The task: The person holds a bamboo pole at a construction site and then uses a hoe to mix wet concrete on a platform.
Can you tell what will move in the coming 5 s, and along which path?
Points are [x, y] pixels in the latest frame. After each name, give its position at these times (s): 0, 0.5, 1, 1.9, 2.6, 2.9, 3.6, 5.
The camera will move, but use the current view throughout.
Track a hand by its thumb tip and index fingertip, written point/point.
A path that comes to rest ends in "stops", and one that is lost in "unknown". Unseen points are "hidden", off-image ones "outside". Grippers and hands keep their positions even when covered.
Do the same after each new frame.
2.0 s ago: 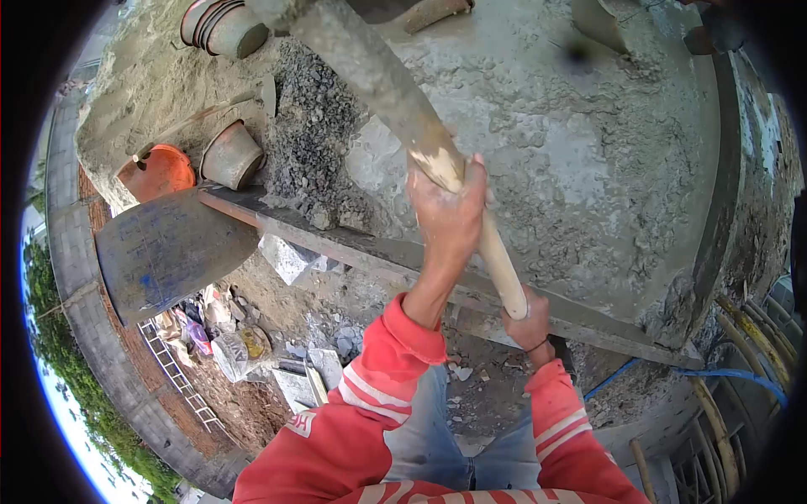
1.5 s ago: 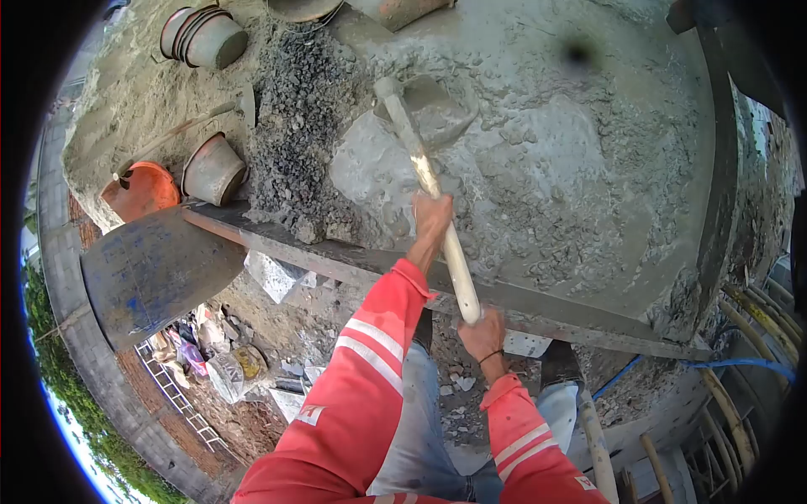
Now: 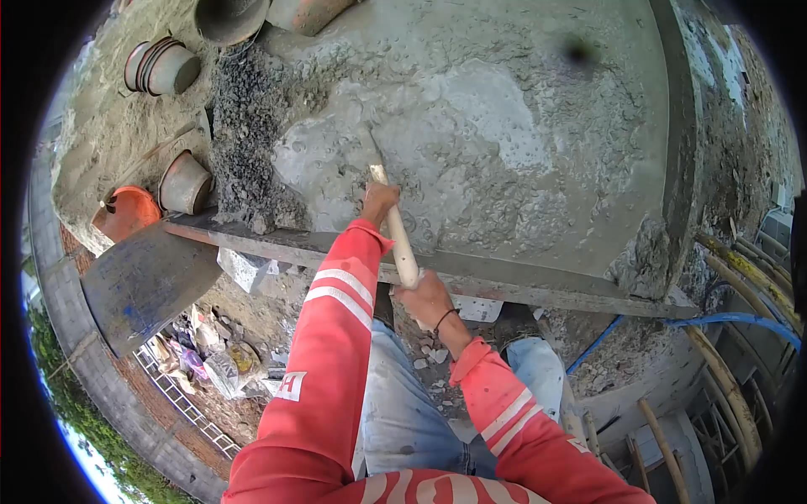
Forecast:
wooden-handled hoe: [378, 174] [511, 239] [350, 178] [487, 274] [651, 220] [546, 262] [583, 302] [519, 204]
left hand: [398, 191]/[390, 197] [525, 243]/[528, 243] [382, 189]/[373, 182] [518, 277]/[518, 280] [593, 323]/[583, 306] [448, 354]/[440, 337] [422, 351]/[430, 329] [416, 324]/[413, 291]
right hand: [401, 291]/[418, 284] [603, 362]/[607, 346] [494, 334]/[501, 317] [601, 371]/[605, 352] [584, 288]/[590, 287] [501, 274]/[499, 280] [551, 292]/[553, 297] [487, 209]/[492, 216]

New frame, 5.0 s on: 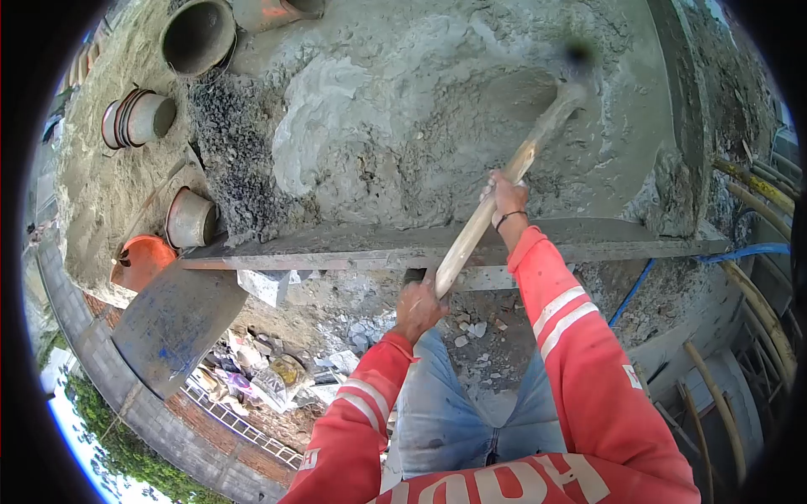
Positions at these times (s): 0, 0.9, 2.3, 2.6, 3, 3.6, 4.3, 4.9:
wooden-handled hoe: [522, 159] [426, 261] [274, 34] [389, 61] [304, 106] [361, 75] [273, 115] [390, 150]
left hand: [441, 306]/[431, 272] [358, 378]/[351, 361] [317, 35]/[305, 46] [418, 90]/[412, 99] [408, 157]/[389, 156] [396, 98]/[378, 105] [319, 131]/[302, 137] [418, 165]/[407, 168]
right hand: [489, 171]/[497, 177] [396, 273]/[408, 274] [405, 175]/[415, 151] [452, 196]/[463, 182] [462, 261]/[473, 238] [431, 191]/[445, 170] [420, 251]/[427, 226] [461, 280]/[475, 259]

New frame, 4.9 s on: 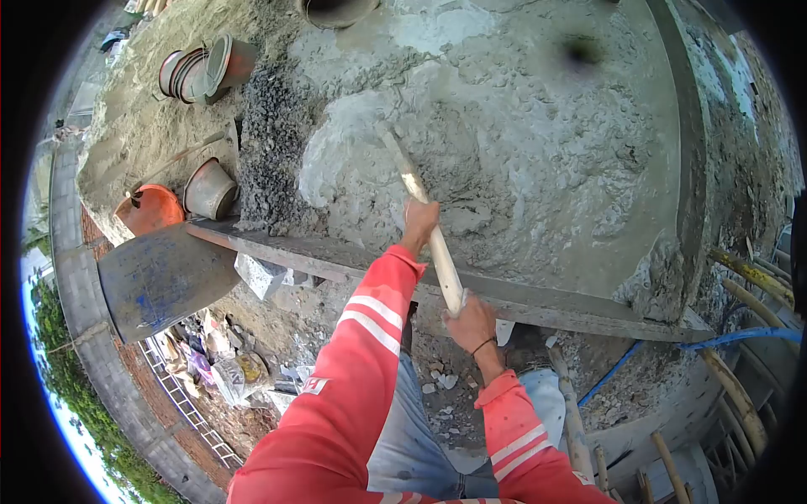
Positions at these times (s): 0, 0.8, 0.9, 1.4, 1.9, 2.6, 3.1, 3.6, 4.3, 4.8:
wooden-handled hoe: [414, 184] [432, 75] [436, 74] [442, 237] [455, 97] [466, 271] [385, 82] [434, 191] [266, 201] [451, 250]
left hand: [434, 205]/[423, 206] [445, 101]/[427, 98] [456, 103]/[441, 100] [457, 281]/[446, 272] [465, 112]/[450, 114] [476, 317]/[462, 307] [402, 101]/[382, 98] [454, 207]/[450, 211] [301, 201]/[301, 204] [467, 247]/[467, 248]
right hand: [446, 316]/[463, 300] [449, 190]/[463, 182] [447, 192]/[463, 186] [444, 383]/[461, 370] [481, 209]/[493, 197] [445, 403]/[464, 393] [409, 181]/[420, 174] [471, 323]/[486, 308] [389, 292]/[392, 271] [570, 367]/[574, 346]

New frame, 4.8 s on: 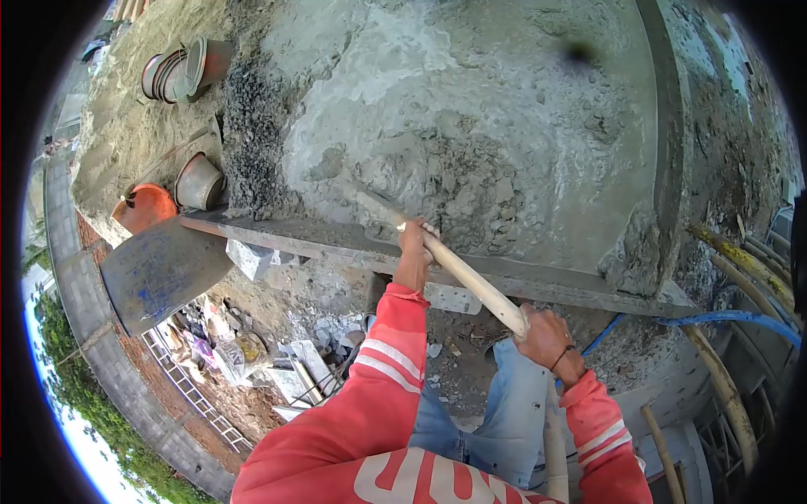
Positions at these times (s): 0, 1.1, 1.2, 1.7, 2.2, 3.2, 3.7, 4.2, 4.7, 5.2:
wooden-handled hoe: [406, 224] [497, 211] [533, 241] [542, 262] [612, 137] [412, 104] [510, 193] [491, 262] [332, 160] [453, 224]
left hand: [426, 221]/[427, 222] [513, 213]/[512, 216] [555, 246]/[552, 247] [562, 278]/[560, 282] [622, 170]/[618, 167] [427, 170]/[416, 162] [518, 208]/[516, 209] [506, 280]/[503, 283] [356, 161]/[353, 165] [459, 218]/[459, 221]
right hand: [521, 336]/[526, 316] [591, 331]/[595, 312] [613, 360]/[619, 341] [586, 400]/[592, 386] [563, 288]/[578, 279] [390, 263]/[408, 251] [504, 349]/[521, 334] [488, 414]/[499, 404] [416, 293]/[424, 274] [555, 321]/[556, 302]

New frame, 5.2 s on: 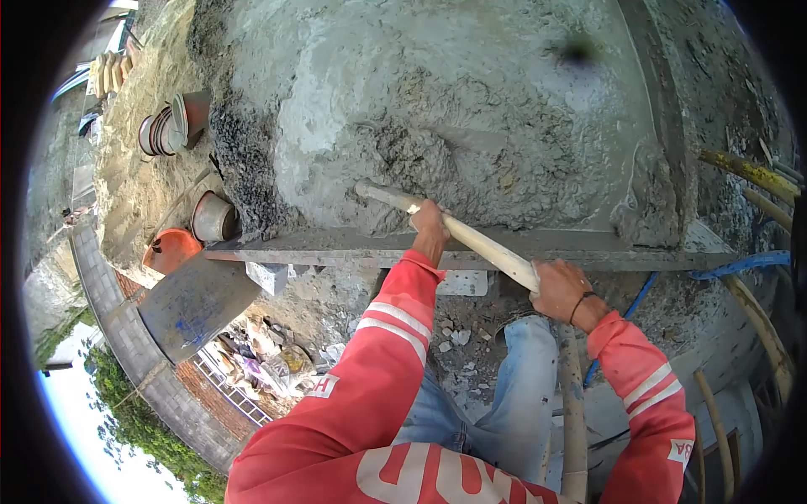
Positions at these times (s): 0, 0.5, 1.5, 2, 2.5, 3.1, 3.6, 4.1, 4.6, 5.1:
wooden-handled hoe: [414, 207] [552, 298] [553, 113] [423, 185] [337, 133] [469, 259] [272, 222] [385, 237] [495, 282] [468, 14]
left hand: [431, 198]/[432, 202] [578, 290]/[578, 293] [562, 142]/[549, 136] [450, 213]/[444, 210] [359, 123]/[361, 126] [488, 267]/[483, 271] [299, 220]/[296, 227] [410, 225]/[414, 225] [518, 278]/[518, 280] [493, 31]/[489, 35]
right hand: [540, 295]/[540, 272] [650, 404]/[657, 384] [534, 263]/[554, 250] [445, 331]/[459, 318] [428, 201]/[432, 180] [571, 377]/[580, 357] [313, 280]/[321, 267] [522, 322]/[526, 297] [608, 414]/[617, 393] [511, 179]/[525, 166]

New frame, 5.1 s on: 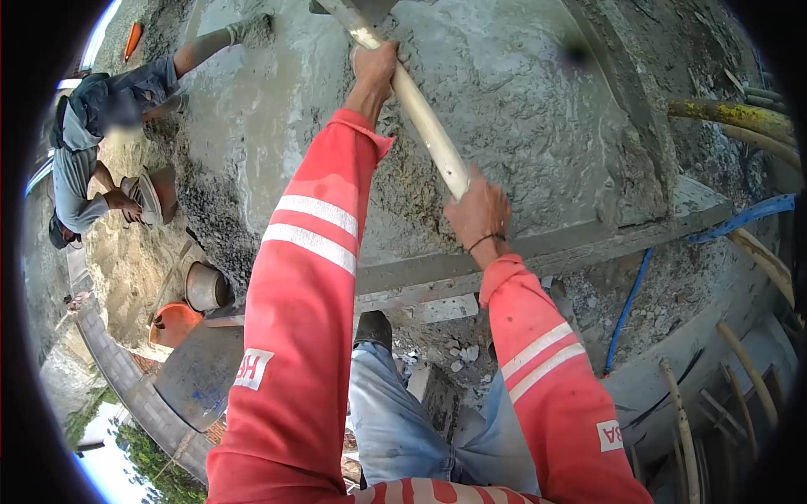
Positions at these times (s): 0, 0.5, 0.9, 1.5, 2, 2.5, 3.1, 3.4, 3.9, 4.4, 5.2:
wooden-handled hoe: [366, 38] [494, 208] [444, 234] [421, 85] [488, 178] [385, 64] [404, 182] [315, 108] [416, 248] [273, 221] [377, 273]
left hand: [401, 46]/[399, 51] [518, 241]/[506, 234] [467, 254]/[459, 254] [452, 107]/[448, 105] [510, 196]/[506, 203] [422, 77]/[422, 80] [430, 197]/[426, 203] [360, 118]/[358, 128] [442, 272]/[429, 266] [302, 240]/[297, 242] [408, 258]/[408, 260]
right hand: [457, 202]/[470, 183] [505, 377]/[523, 364] [485, 381]/[496, 369] [478, 289]/[494, 260] [512, 338]/[522, 322] [480, 245]/[491, 219] [456, 329]/[465, 313] [406, 270]/[417, 244] [451, 390]/[463, 378] [352, 354]/[359, 337] [528, 357]/[529, 331]

